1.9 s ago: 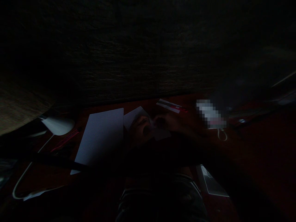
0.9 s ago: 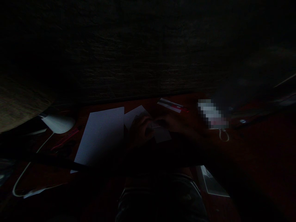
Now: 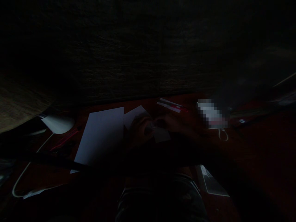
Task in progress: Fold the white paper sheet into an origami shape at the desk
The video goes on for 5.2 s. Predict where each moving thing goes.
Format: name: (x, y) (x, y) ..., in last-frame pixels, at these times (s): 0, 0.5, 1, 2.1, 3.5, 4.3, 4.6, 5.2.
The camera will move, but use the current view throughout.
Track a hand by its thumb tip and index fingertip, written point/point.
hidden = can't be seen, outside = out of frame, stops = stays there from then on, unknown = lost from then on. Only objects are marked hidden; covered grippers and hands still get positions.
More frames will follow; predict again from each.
left hand: (153, 131)/(154, 122) (152, 131)/(152, 122) (152, 131)/(152, 122) (149, 124)/(152, 124) (151, 125)/(152, 127) (151, 127)/(153, 126) stops
right hand: (156, 124)/(151, 125) (157, 125)/(152, 126) (156, 125)/(152, 126) (156, 124)/(152, 125) (157, 121)/(151, 121) (161, 123)/(156, 125) stops

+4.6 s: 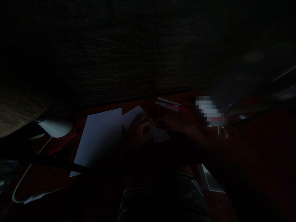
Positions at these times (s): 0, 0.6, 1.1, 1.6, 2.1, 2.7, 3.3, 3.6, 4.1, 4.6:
left hand: (151, 129)/(153, 126) (151, 129)/(152, 126) (151, 130)/(154, 125) (150, 129)/(156, 122) (150, 131)/(159, 125) (151, 131)/(159, 124) (151, 130)/(159, 122) (151, 129)/(157, 123) (151, 127)/(151, 119) (150, 125)/(153, 121)
right hand: (159, 127)/(155, 127) (159, 127)/(156, 126) (159, 127)/(156, 126) (160, 127)/(158, 124) (162, 127)/(159, 121) unknown

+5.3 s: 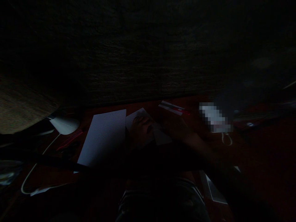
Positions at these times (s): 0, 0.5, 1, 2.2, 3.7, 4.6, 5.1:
folded white origami paper: (160, 135) (160, 134) (160, 135) (159, 121) (151, 128) (150, 132) (154, 135)
left hand: (152, 127)/(154, 124) (152, 128)/(152, 121) (151, 127)/(152, 121) (146, 116)/(148, 112) (151, 124)/(153, 118) (152, 125)/(153, 126) (151, 120)/(155, 124)
right hand: (161, 126)/(160, 123) (163, 126)/(161, 122) (158, 128)/(159, 123) (160, 121)/(158, 120) (157, 119)/(156, 117) (157, 122)/(154, 120) (157, 120)/(156, 121)

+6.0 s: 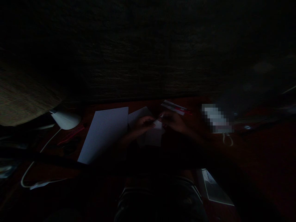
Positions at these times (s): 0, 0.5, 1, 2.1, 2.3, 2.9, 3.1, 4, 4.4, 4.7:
left hand: (156, 126)/(155, 122) (156, 130)/(161, 124) (156, 131)/(162, 126) stops
right hand: (157, 120)/(158, 119) (160, 120)/(159, 119) (163, 120)/(160, 119) (166, 117)/(162, 118) (167, 117)/(162, 118) (167, 117)/(162, 118) (167, 117)/(161, 118) (165, 116)/(161, 116) (165, 115)/(162, 116) (163, 117)/(161, 116)

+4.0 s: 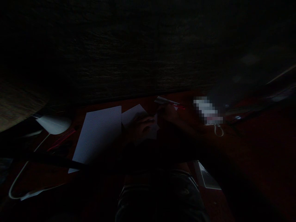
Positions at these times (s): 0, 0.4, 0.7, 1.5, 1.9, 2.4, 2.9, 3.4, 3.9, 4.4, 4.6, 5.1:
left hand: (150, 128)/(156, 123) (150, 128)/(155, 123) (150, 128)/(155, 123) (149, 128)/(155, 123) (150, 131)/(154, 123) (146, 129)/(149, 121) (144, 126)/(146, 124) (150, 128)/(153, 123) (149, 128)/(154, 124) (148, 125)/(148, 127) (146, 124)/(146, 128) (145, 124)/(145, 128)
right hand: (159, 112)/(155, 113) (159, 111)/(156, 113) (157, 113)/(155, 113) (158, 113)/(154, 112) (158, 113)/(155, 111) (157, 113)/(155, 111) (157, 113)/(155, 111) (153, 115)/(155, 111) (156, 112)/(154, 110) stops

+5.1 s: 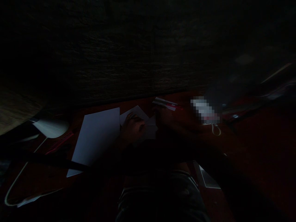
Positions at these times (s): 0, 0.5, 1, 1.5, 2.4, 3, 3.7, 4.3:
left hand: (144, 125)/(143, 129) (148, 127)/(150, 118) (149, 127)/(150, 121) (145, 124)/(144, 127) (144, 124)/(142, 128) (146, 126)/(149, 122) (147, 125)/(147, 120) (145, 123)/(146, 120)
right hand: (156, 112)/(151, 111) (156, 112)/(151, 110) (153, 114)/(151, 111) (155, 113)/(151, 111) (155, 112)/(151, 110) (151, 117)/(152, 110) (155, 112)/(150, 112) (155, 118)/(150, 116)

